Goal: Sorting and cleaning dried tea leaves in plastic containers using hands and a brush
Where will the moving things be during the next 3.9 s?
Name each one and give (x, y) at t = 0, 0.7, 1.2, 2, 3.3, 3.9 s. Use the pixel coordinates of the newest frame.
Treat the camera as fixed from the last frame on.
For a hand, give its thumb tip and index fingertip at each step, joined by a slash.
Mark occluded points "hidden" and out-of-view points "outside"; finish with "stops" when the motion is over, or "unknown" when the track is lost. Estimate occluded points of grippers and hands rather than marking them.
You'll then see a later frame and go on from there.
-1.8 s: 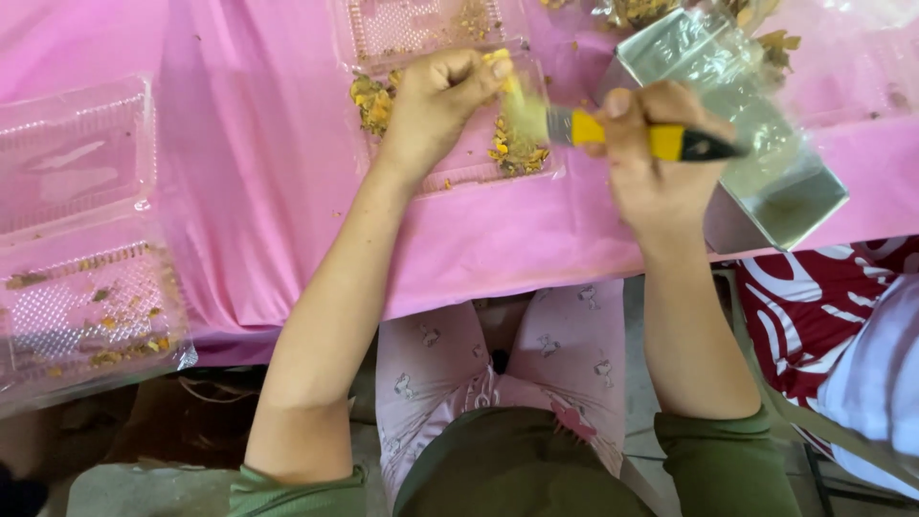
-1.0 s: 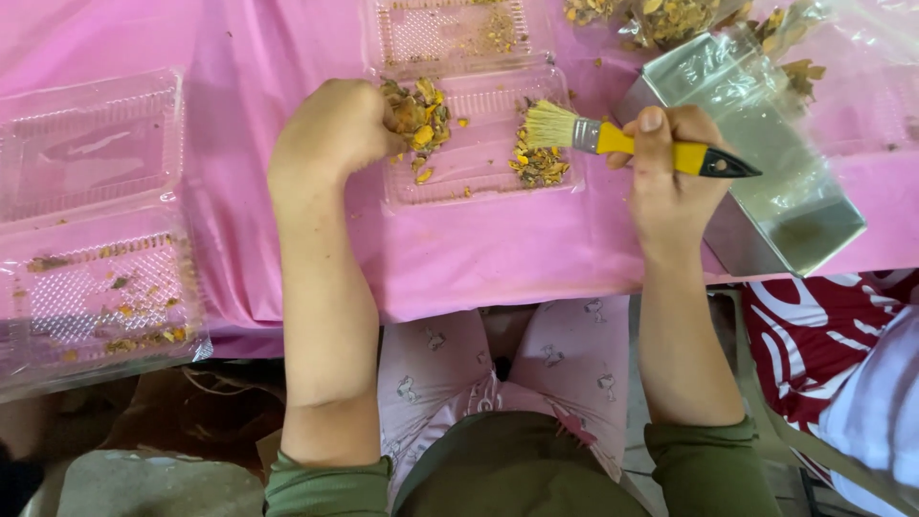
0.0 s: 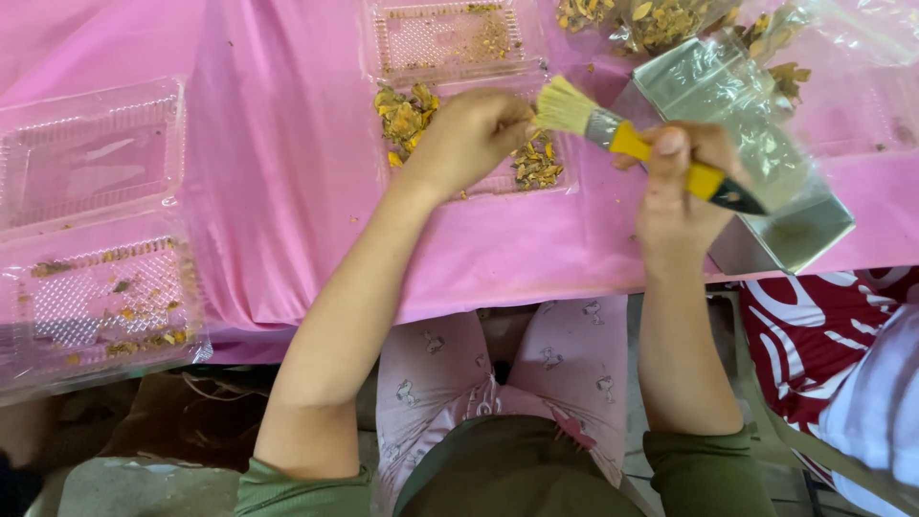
yellow-handled paintbrush: (635, 144) (606, 165) (634, 135) (614, 140) (643, 150) (634, 146)
small dried yellow leaf: (533, 126) (528, 96) (521, 87) (491, 66) hidden hidden
left hand: (520, 125)/(511, 141) (520, 95)/(535, 101) (513, 92)/(533, 89) (474, 64)/(484, 76) (531, 138)/(528, 146) (522, 110)/(535, 106)
right hand: (660, 135)/(652, 149) (632, 143)/(633, 148) (659, 144)/(648, 139) (625, 128)/(627, 144) (671, 145)/(657, 149) (656, 145)/(650, 147)

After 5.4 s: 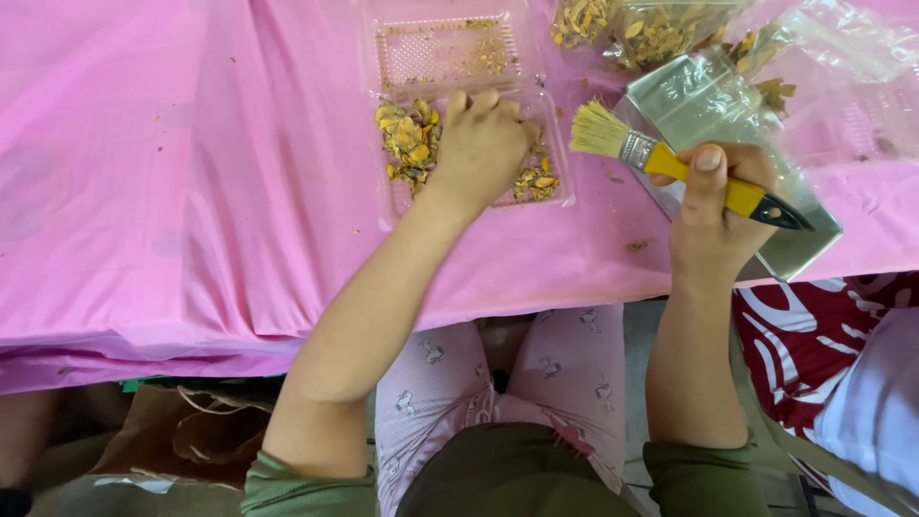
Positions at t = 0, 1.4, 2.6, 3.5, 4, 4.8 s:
yellow-handled paintbrush: (669, 164) (633, 164) (675, 167) (670, 171) (613, 188) (628, 179)
left hand: (527, 139)/(519, 137) (405, 147)/(411, 150) (537, 171)/(531, 171) (555, 153)/(555, 155) (531, 112)/(545, 116) (467, 92)/(466, 95)
right hand: (708, 152)/(695, 162) (654, 151)/(645, 156) (710, 153)/(695, 160) (707, 163)/(691, 170) (635, 168)/(628, 176) (655, 167)/(651, 178)

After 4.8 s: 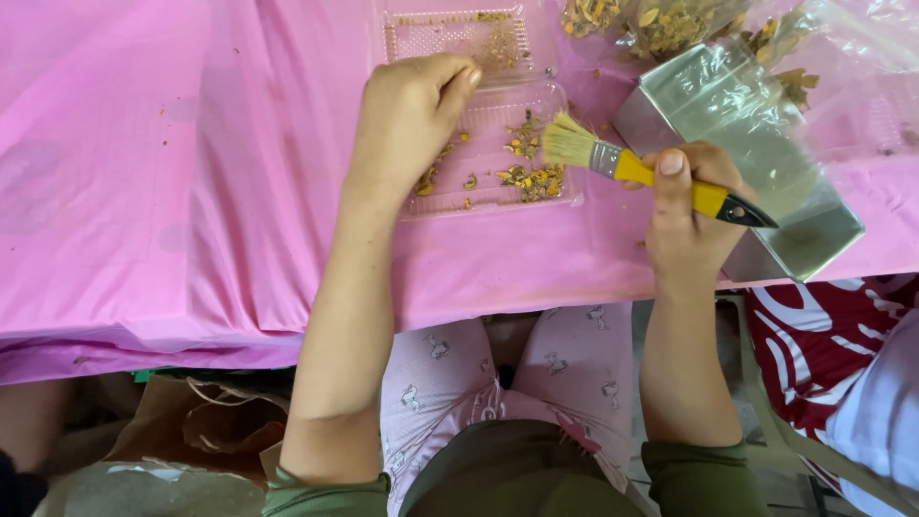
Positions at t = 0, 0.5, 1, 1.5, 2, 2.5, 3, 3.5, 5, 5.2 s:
yellow-handled paintbrush: (639, 171) (658, 182) (675, 186) (640, 187) (622, 181) (629, 181) (651, 200) (662, 203) (647, 190) (661, 186)
small dried yellow leaf: hidden hidden hidden (548, 109) (553, 107) (484, 78) hidden hidden hidden hidden
left hand: (470, 82)/(470, 85) (457, 137)/(451, 143) (538, 177)/(537, 166) (544, 127)/(551, 117) (548, 121)/(557, 113) (480, 97)/(478, 96) (418, 154)/(409, 152) (489, 128)/(482, 127) (547, 131)/(557, 126) (545, 115)/(550, 117)
right hand: (669, 158)/(664, 169) (697, 169)/(682, 177) (725, 171)/(699, 179) (659, 175)/(650, 180) (656, 177)/(650, 171) (649, 177)/(642, 181) (704, 195)/(684, 194) (718, 202)/(686, 204) (668, 207)/(664, 201) (683, 199)/(671, 195)

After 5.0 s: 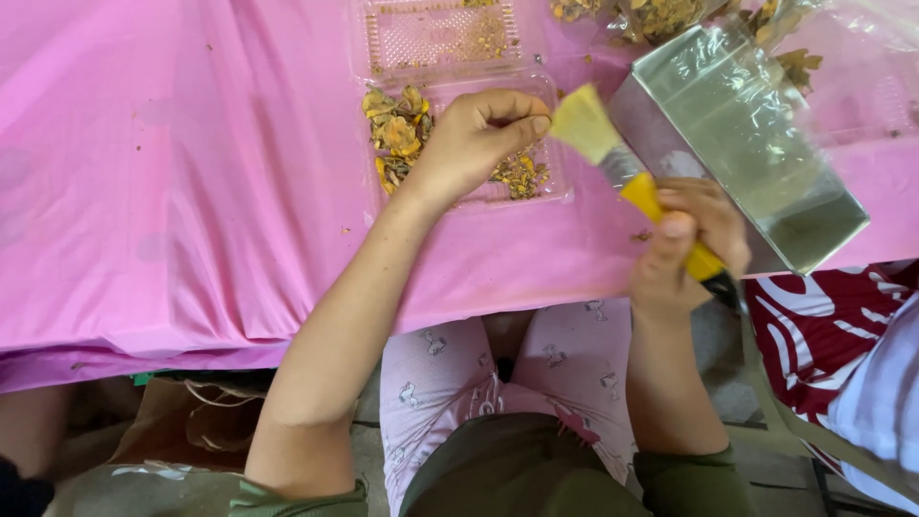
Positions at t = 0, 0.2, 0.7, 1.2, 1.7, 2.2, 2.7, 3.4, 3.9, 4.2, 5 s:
yellow-handled paintbrush: (640, 192) (655, 189) (610, 191) (644, 209) (649, 214) (640, 198) (628, 188) (655, 208) (601, 195) (597, 186) (623, 196)
left hand: (537, 130)/(547, 125) (535, 114)/(540, 115) (516, 107)/(525, 99) (447, 155)/(446, 143) (506, 172)/(501, 176) (533, 132)/(544, 120) (469, 90)/(480, 89) (517, 165)/(515, 146) (526, 124)/(540, 105) (521, 117)/(531, 97) (412, 111)/(406, 121)
right hand: (662, 211)/(659, 203) (679, 202)/(666, 197) (629, 184)/(627, 184) (688, 212)/(668, 211) (698, 210)/(666, 217) (661, 209)/(646, 206) (656, 187)/(650, 190) (696, 205)/(674, 206) (626, 198)/(622, 192) (608, 183)/(604, 182) (651, 186)/(648, 196)

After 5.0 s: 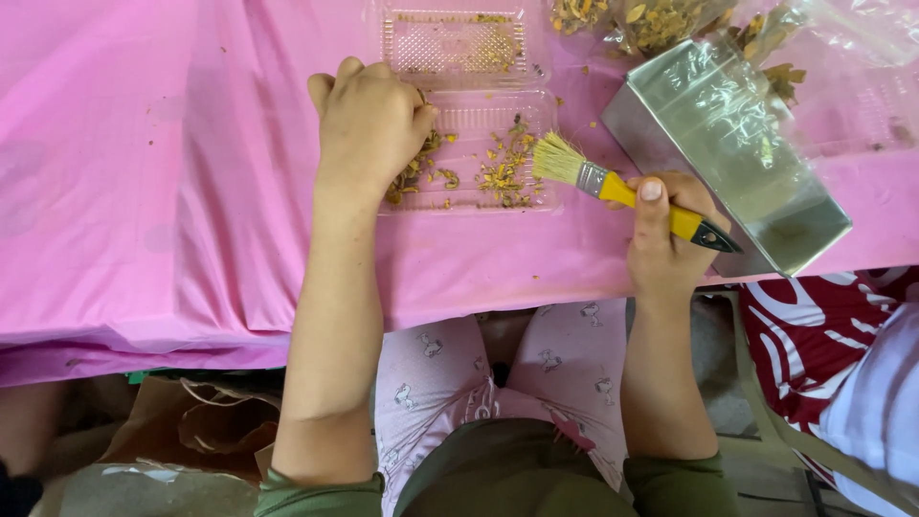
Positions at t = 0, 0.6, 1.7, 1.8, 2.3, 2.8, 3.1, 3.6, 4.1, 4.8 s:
yellow-handled paintbrush: (622, 192) (648, 202) (602, 157) (619, 154) (631, 168) (633, 174) (639, 175) (639, 178) (614, 167) (636, 161)
small dried yellow leaf: hidden hidden (525, 85) (511, 62) hidden hidden hidden hidden hidden hidden
left hand: (417, 110)/(411, 120) (536, 163)/(509, 131) (514, 92)/(530, 80) (498, 69)/(510, 62) (451, 137)/(451, 124) (512, 157)/(535, 119) (513, 148)/(523, 148) (518, 173)/(512, 148) (532, 131)/(541, 122) (528, 96)/(536, 86)
right hand: (649, 183)/(645, 192) (684, 194)/(670, 199) (619, 148)/(623, 156) (642, 146)/(641, 153) (657, 163)/(647, 169) (663, 172)/(651, 175) (671, 172)/(657, 176) (669, 172)/(655, 176) (651, 178)/(638, 175) (662, 161)/(644, 159)

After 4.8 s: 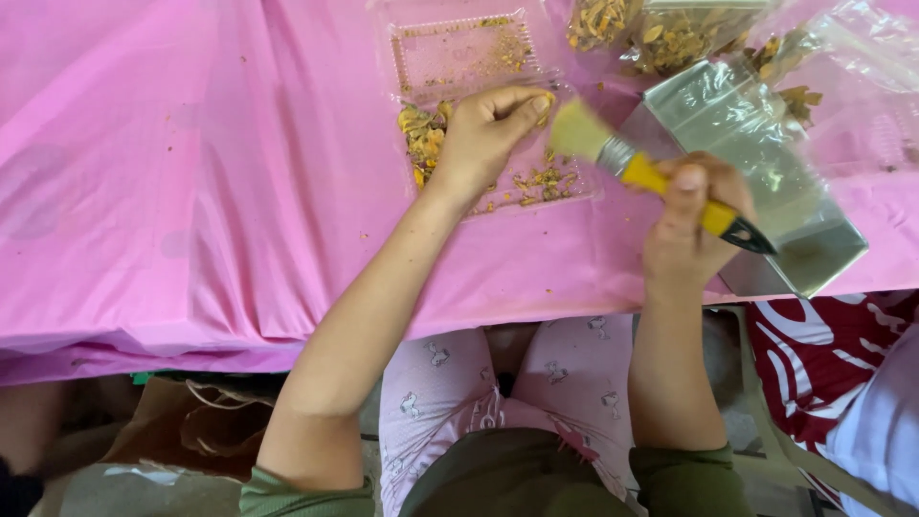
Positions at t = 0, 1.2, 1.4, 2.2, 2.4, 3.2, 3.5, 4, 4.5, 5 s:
yellow-handled paintbrush: (649, 175) (652, 189) (636, 165) (619, 157) (621, 159) (649, 186) (620, 195) (693, 167) (685, 175) (631, 151)
clear plastic clamshell container with tea leaves: (477, 90) (477, 90) (477, 90) (459, 104) stops
left hand: (543, 108)/(551, 98) (512, 170)/(493, 162) (536, 181)/(514, 175) (523, 205)/(543, 187) (547, 202)/(549, 182) (554, 132)/(563, 124) (544, 127)/(555, 121) (546, 161)/(549, 169) (454, 176)/(455, 184) (481, 168)/(475, 165)
right hand: (675, 176)/(657, 174) (690, 196)/(671, 187) (655, 183)/(652, 163) (620, 179)/(628, 151) (620, 179)/(628, 151) (653, 218)/(663, 189) (648, 219)/(653, 190) (718, 188)/(719, 164) (709, 192)/(713, 171) (634, 175)/(643, 137)

